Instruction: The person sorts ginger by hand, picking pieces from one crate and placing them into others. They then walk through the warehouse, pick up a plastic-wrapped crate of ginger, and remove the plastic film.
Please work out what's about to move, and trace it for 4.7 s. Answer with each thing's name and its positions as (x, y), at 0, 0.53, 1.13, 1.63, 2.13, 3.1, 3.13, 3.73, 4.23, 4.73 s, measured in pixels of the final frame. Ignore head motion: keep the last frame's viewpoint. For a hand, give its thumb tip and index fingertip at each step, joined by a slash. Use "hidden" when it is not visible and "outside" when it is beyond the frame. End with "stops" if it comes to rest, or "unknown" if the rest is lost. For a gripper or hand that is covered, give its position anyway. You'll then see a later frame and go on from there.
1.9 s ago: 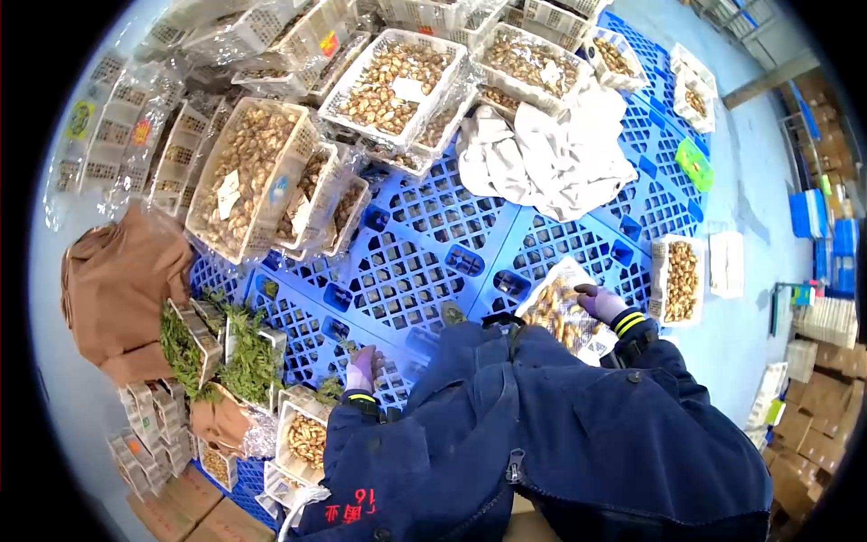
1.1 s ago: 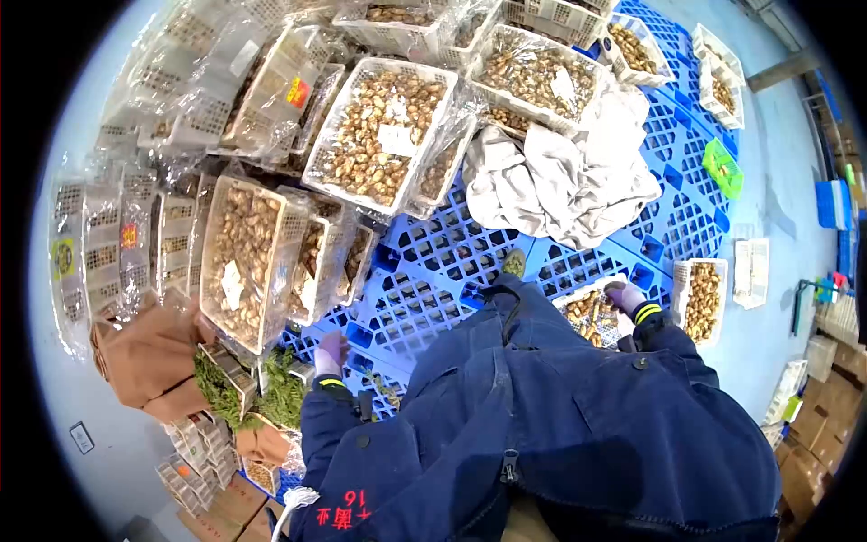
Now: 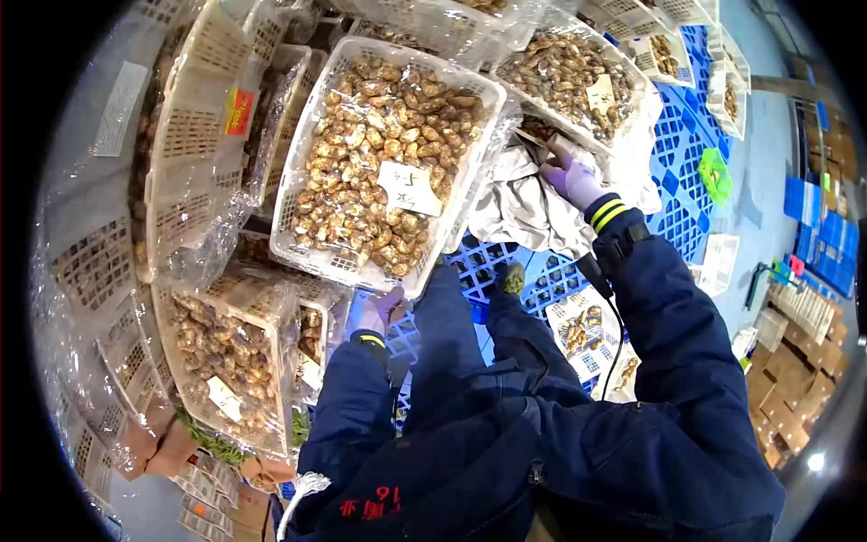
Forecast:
white crate of ginger with paper label: (387, 163) (387, 163) (387, 163) (388, 168) (486, 266) (596, 343) (592, 344) (522, 297) (567, 354) (607, 443)
clear plastic film: (387, 163) (387, 163) (387, 163) (388, 168) (486, 266) (596, 343) (592, 344) (522, 297) (567, 354) (607, 443)
left hand: (399, 288)/(400, 291) (381, 314)/(391, 307) (346, 289)/(355, 280) (341, 270)/(336, 266) (374, 296)/(374, 282) (527, 315)/(522, 294) (528, 317)/(523, 297) (410, 165)/(429, 142) (547, 245)/(561, 230) (655, 421)/(660, 409)
right hand: (543, 168)/(550, 145) (501, 99)/(505, 77) (488, 81)/(495, 60) (465, 84)/(466, 78) (637, 281)/(629, 281) (638, 400)/(633, 394) (632, 401)/(627, 395) (563, 374)/(555, 363) (558, 422)/(552, 414) (562, 474)/(558, 466)

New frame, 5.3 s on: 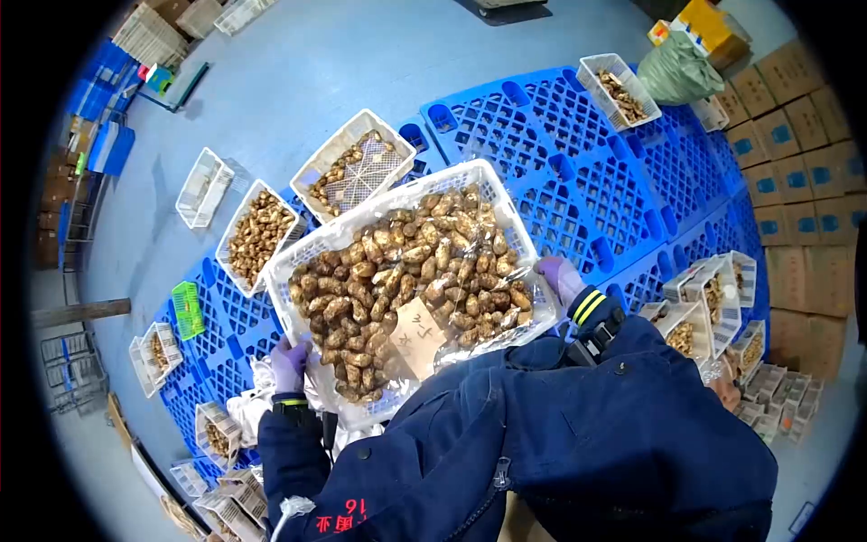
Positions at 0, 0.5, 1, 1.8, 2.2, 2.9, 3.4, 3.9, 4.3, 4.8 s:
white crate of ginger with paper label: (410, 287) (466, 212) (472, 224) (453, 232) (452, 227) (454, 219) (464, 221) (465, 213) (455, 212) (458, 215)
clear plastic film: (410, 287) (466, 212) (472, 224) (449, 226) (463, 209) (462, 201) (471, 194) (477, 198) (460, 203) (461, 198)
left hand: (306, 343)/(305, 332) (386, 243)/(385, 242) (432, 245)/(431, 246) (454, 249)/(451, 256) (455, 246)/(452, 254) (458, 242)/(454, 245) (442, 263)/(448, 259) (469, 279)/(476, 271) (461, 283)/(468, 275) (461, 271)/(468, 266)
right hand: (538, 272)/(535, 270) (557, 196)/(554, 203) (539, 198)/(541, 203) (419, 210)/(424, 210) (461, 178)/(465, 175) (454, 248)/(453, 246) (449, 228)/(458, 232) (428, 213)/(435, 220) (410, 223)/(420, 227) (458, 233)/(465, 229)

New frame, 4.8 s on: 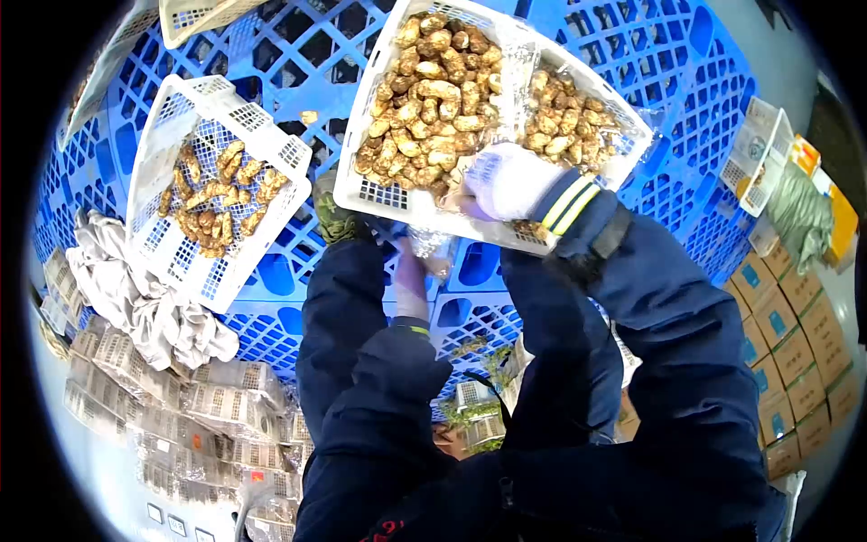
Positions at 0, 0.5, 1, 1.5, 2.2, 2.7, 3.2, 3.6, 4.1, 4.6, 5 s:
white crate of ginger with paper label: (481, 119) (486, 128) (509, 135) (513, 138) (487, 134) (548, 141) (532, 147) (523, 172) (504, 140) (478, 134) (488, 137)
clear plastic film: (535, 122) (525, 147) (499, 154) (481, 151) (496, 148) (487, 144) (505, 145) (559, 224) (570, 194) (557, 192) (554, 196)
left hand: (409, 244)/(428, 236) (401, 236)/(403, 233) (438, 203)/(452, 205) (461, 203)/(475, 206) (434, 200)/(452, 208) (547, 68)/(548, 27) (543, 50)/(529, 13) (494, 85)/(482, 77) (476, 38)/(461, 21) (463, 236)/(475, 247) (474, 234)/(483, 237)
right hand: (463, 199)/(483, 192) (632, 113)/(635, 89) (629, 177)/(612, 178) (601, 245)/(594, 242) (686, 177)/(699, 158) (658, 141)/(649, 137) (674, 156)/(670, 153) (656, 263)/(654, 262) (624, 239)/(637, 229) (583, 230)/(573, 227) (591, 250)/(590, 247)

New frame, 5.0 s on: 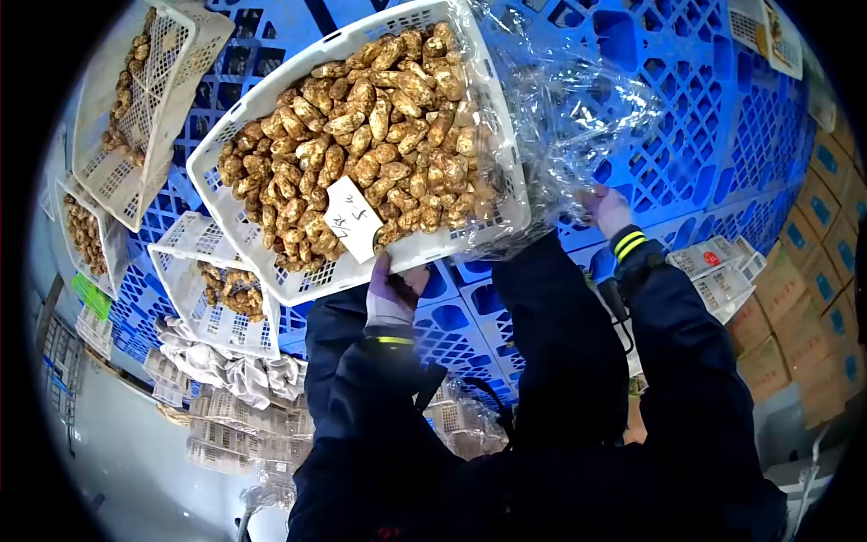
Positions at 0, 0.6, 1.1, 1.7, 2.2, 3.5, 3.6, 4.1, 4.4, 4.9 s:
white crate of ginger with paper label: (363, 146) (362, 150) (375, 159) (363, 154) (348, 164) (346, 145) stops
clear plastic film: (555, 135) (618, 89) (609, 111) (710, 140) (686, 138) stops
left hand: (382, 252)/(403, 246) (384, 253)/(405, 246) (362, 274)/(390, 280) (391, 247)/(407, 246) (243, 255)/(245, 247) (354, 506)/(360, 499) (376, 508)/(383, 504) (400, 506)/(405, 498) (426, 492)/(430, 489) (379, 497)/(379, 490)
right hand: (576, 197)/(582, 190) (748, 155)/(746, 159) (728, 195)/(730, 198) (789, 189)/(807, 184) (471, 114)/(487, 89) (268, 446)/(269, 416) (304, 409)/(297, 376) (226, 436)/(223, 422) (301, 484)/(298, 471) (306, 489)/(298, 477)

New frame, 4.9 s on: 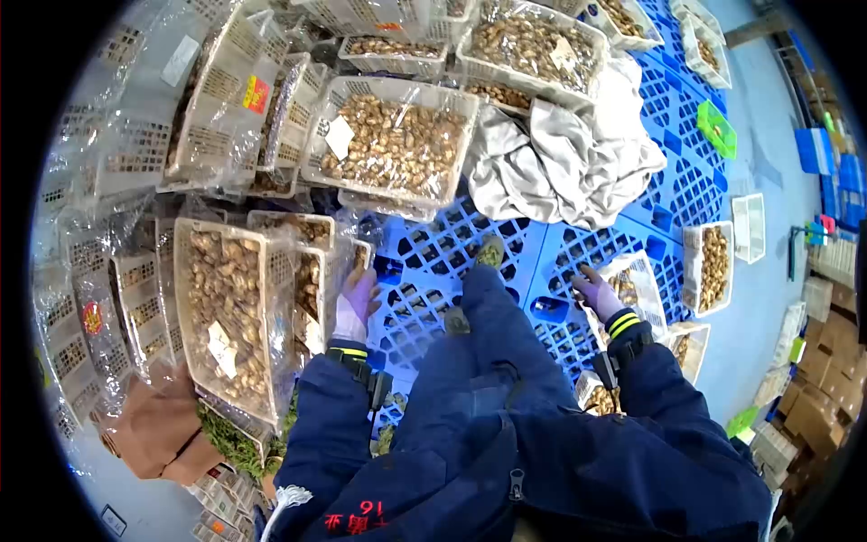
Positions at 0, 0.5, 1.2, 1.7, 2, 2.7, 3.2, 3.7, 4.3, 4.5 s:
white crate of ginger with paper label: (390, 141) (390, 141) (394, 149) (463, 174) (526, 234) (534, 370) (535, 409) (578, 429) (612, 401) (611, 395)
clear plastic film: (390, 141) (390, 141) (394, 149) (463, 174) (526, 234) (534, 370) (535, 409) (578, 429) (612, 401) (611, 395)
left hand: (367, 275)/(371, 274) (351, 188)/(354, 197) (364, 179)/(364, 185) (405, 220)/(402, 216) (449, 252)/(451, 256) (513, 263)/(507, 264) (608, 350)/(598, 345) (645, 372)/(639, 370) (649, 342)/(646, 340) (643, 346)/(640, 343)
right hand: (574, 280)/(575, 270) (479, 160)/(494, 162) (452, 164)/(461, 166) (536, 233)/(538, 224) (577, 351)/(589, 337) (538, 453)/(541, 449) (498, 484)/(501, 479) (539, 491)/(543, 487) (600, 459)/(599, 457) (602, 449)/(602, 448)

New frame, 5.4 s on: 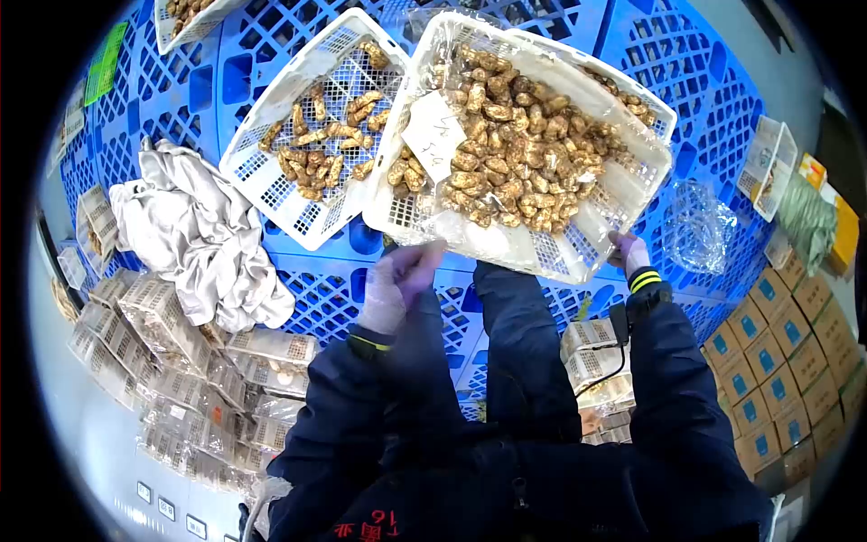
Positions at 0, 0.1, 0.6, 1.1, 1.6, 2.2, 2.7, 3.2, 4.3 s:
white crate of ginger with paper label: (515, 146) (517, 145) (520, 155) (530, 161) (539, 167) (546, 198) (550, 191) (502, 170) (481, 161)
clear plastic film: (515, 146) (518, 145) (520, 155) (530, 161) (539, 167) (554, 193) (501, 206) (544, 183) (588, 208)
left hand: (408, 257)/(410, 242) (379, 233)/(367, 222) (428, 242)/(433, 239) (413, 139)/(396, 118) (387, 121)/(398, 110) (426, 186)/(418, 163) (448, 189)/(433, 161) (388, 130)/(380, 117) (360, 197)/(340, 195)
right hand: (611, 230)/(610, 234) (611, 232)/(613, 240) (615, 253)/(613, 256) (679, 196)/(675, 191) (682, 169)/(677, 164) (668, 173)/(657, 169) (657, 227)/(652, 230) (598, 272)/(588, 263) (682, 216)/(687, 211)

